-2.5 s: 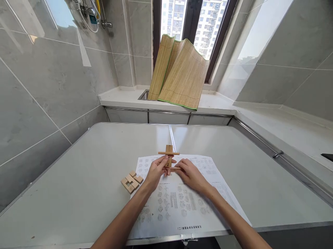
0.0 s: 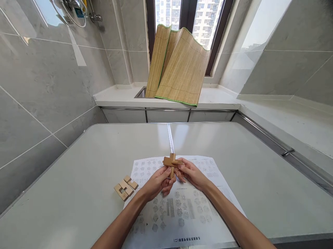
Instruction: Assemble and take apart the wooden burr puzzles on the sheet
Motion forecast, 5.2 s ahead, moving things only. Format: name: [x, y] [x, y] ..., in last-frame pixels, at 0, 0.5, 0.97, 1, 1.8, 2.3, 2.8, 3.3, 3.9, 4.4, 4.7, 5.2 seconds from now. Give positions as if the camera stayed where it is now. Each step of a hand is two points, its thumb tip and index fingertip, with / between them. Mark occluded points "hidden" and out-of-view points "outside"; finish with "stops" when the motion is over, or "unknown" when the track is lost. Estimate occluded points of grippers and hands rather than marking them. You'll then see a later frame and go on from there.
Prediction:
brown flat-slat wooden burr puzzle: [172, 163] [172, 164] [173, 166] [173, 167] [176, 162] [185, 150] [204, 150] [207, 150] stops
pale square-bar wooden burr puzzle: [126, 187] [126, 187] [126, 187] [126, 187] [126, 187] [126, 187] [132, 184] [130, 184] [140, 173] [128, 183] [125, 183] [127, 181]
left hand: [173, 168]/[174, 174] [175, 175]/[171, 183] [174, 175]/[168, 184] [174, 175]/[168, 184] [168, 161]/[170, 174] [173, 169]/[167, 177] [143, 185]/[134, 170] [139, 187]/[131, 174] [147, 178]/[141, 163] [137, 186]/[130, 172] [135, 189]/[123, 174] [136, 185]/[128, 176]
right hand: [179, 164]/[176, 166] [179, 167]/[176, 167] [178, 171]/[177, 173] [178, 171]/[177, 173] [177, 170]/[179, 175] [186, 155]/[186, 160] [202, 149]/[201, 154] [201, 150]/[203, 155] [195, 152]/[199, 157] [193, 154]/[198, 158] stops

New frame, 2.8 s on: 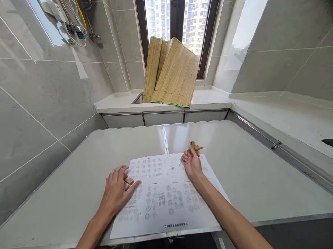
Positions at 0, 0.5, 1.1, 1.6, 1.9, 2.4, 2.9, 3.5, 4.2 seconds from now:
pale square-bar wooden burr puzzle: [128, 181] [127, 181] [135, 171] [125, 181] [122, 181] [124, 179] [150, 171] [159, 170] [154, 166]
pale notched wooden bar: hidden hidden hidden hidden hidden hidden hidden [163, 169] [162, 159]
left hand: [137, 181]/[129, 169] [134, 183]/[127, 172] [141, 174]/[136, 162] [132, 183]/[127, 170] [130, 185]/[120, 173] [131, 182]/[124, 175] [157, 176]/[153, 165] [160, 181]/[155, 166] [158, 175]/[156, 158]
right hand: [190, 147]/[191, 152] [190, 147]/[192, 152] [184, 150]/[188, 154] [182, 151]/[186, 155] [181, 152]/[185, 156] [179, 153]/[184, 156] [170, 159]/[173, 161] [162, 179]/[165, 173] [166, 161]/[164, 159]

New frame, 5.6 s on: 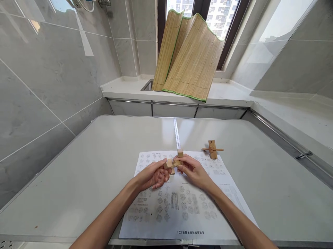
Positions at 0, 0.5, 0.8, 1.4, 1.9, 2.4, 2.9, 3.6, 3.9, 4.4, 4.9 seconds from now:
pale square-bar wooden burr puzzle: [170, 166] [167, 164] [168, 165] [169, 165] [171, 169] [172, 167] [169, 161] [163, 155] [164, 157] [168, 162] [168, 162]
pale notched wooden bar: [179, 158] [184, 153] [182, 155] [173, 166] [171, 168] [172, 164] [169, 159] [163, 155] [164, 156] [168, 161] [168, 162]
pale notched wooden bar: hidden hidden hidden hidden hidden hidden hidden [171, 170] [178, 162] [176, 165] [176, 165]
left hand: [167, 158]/[170, 174] [171, 166]/[169, 172] [170, 162]/[170, 156] [174, 172]/[172, 157] [177, 179]/[177, 162] [179, 178]/[175, 162] [177, 171]/[172, 156] [171, 163]/[165, 151] [172, 164]/[166, 153] [174, 168]/[174, 159] [173, 167]/[176, 162]
right hand: [178, 165]/[173, 163] [181, 161]/[178, 157] [185, 157]/[184, 153] [181, 165]/[176, 163] [177, 169]/[175, 165] [178, 165]/[176, 163] [180, 160]/[178, 159] [172, 178]/[168, 162] [177, 168]/[178, 153] [178, 170]/[175, 161] [175, 173]/[178, 160]

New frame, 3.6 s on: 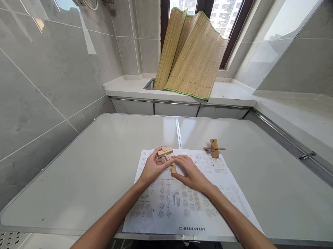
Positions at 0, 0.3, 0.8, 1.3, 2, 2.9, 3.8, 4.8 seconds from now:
pale square-bar wooden burr puzzle: [165, 153] [166, 154] [171, 159] [171, 159] [171, 155] [170, 154] [169, 156] [174, 161]
pale notched wooden bar: [165, 152] [166, 154] [170, 159] [170, 159] [170, 155] [169, 152] [169, 154] [173, 159]
pale notched wooden bar: [173, 167] [180, 159] [178, 162] [178, 162] [183, 156] [188, 161] [185, 158] [180, 163]
left hand: [173, 160]/[167, 148] [174, 162]/[168, 150] [176, 166]/[176, 156] [175, 164]/[178, 159] [176, 164]/[172, 151] [177, 165]/[171, 148] [177, 166]/[171, 149] [179, 173]/[176, 153]
right hand: [173, 175]/[170, 159] [179, 165]/[179, 151] [180, 167]/[178, 158] [177, 170]/[181, 157] [180, 164]/[185, 148] [188, 152]/[183, 164] [187, 155]/[182, 157] [182, 161]/[175, 155]

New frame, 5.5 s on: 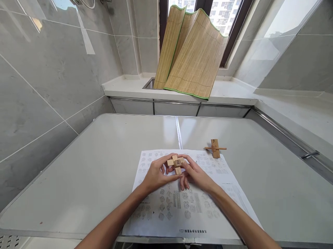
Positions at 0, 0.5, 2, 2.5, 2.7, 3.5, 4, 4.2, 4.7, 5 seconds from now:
brown flat-slat wooden burr puzzle: [215, 148] [215, 148] [215, 148] [215, 148] [215, 148] [215, 148] [215, 148] [215, 148] [217, 147] [223, 142]
pale square-bar wooden burr puzzle: [176, 164] [177, 167] [203, 148] stops
left hand: [180, 176]/[178, 156] [182, 180]/[181, 159] [173, 158]/[173, 160] [166, 154]/[166, 159] [161, 153]/[160, 158] [141, 156]/[140, 165] [144, 155]/[142, 164] [144, 154]/[142, 164] [147, 152]/[145, 162] [147, 152]/[145, 162]
right hand: [181, 162]/[175, 159] [182, 163]/[186, 174] [194, 147]/[193, 154] [183, 157]/[184, 164] [182, 159]/[183, 166] [200, 166]/[201, 170] [224, 147]/[228, 147] [221, 144]/[225, 146] [222, 143]/[224, 147] [230, 143]/[233, 144]

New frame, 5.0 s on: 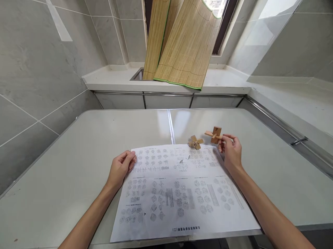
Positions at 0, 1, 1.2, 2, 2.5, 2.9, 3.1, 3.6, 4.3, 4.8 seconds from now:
brown flat-slat wooden burr puzzle: [216, 136] [167, 162] [166, 162] [167, 161] [168, 161] [167, 161] [167, 161] [166, 163] [163, 158] [159, 152]
brown notched flat wooden slat: hidden [167, 164] [167, 164] [168, 163] [168, 163] [168, 165] [168, 165] [170, 164] [169, 161] [176, 155]
left hand: [134, 153]/[133, 164] [172, 177]/[168, 148] [171, 176]/[168, 149] [168, 161]/[173, 158] [168, 159]/[173, 160] [174, 176]/[174, 154] [174, 178]/[174, 156] [175, 183]/[172, 151] [164, 158]/[160, 162] [159, 150]/[158, 153]
right hand: [222, 137]/[226, 137] [175, 160]/[173, 159] [174, 159]/[173, 159] [174, 160]/[174, 160] [174, 161]/[175, 162] [174, 161]/[176, 161] [174, 162]/[176, 163] [173, 163]/[174, 162] [170, 173]/[172, 150] [173, 165]/[177, 147]

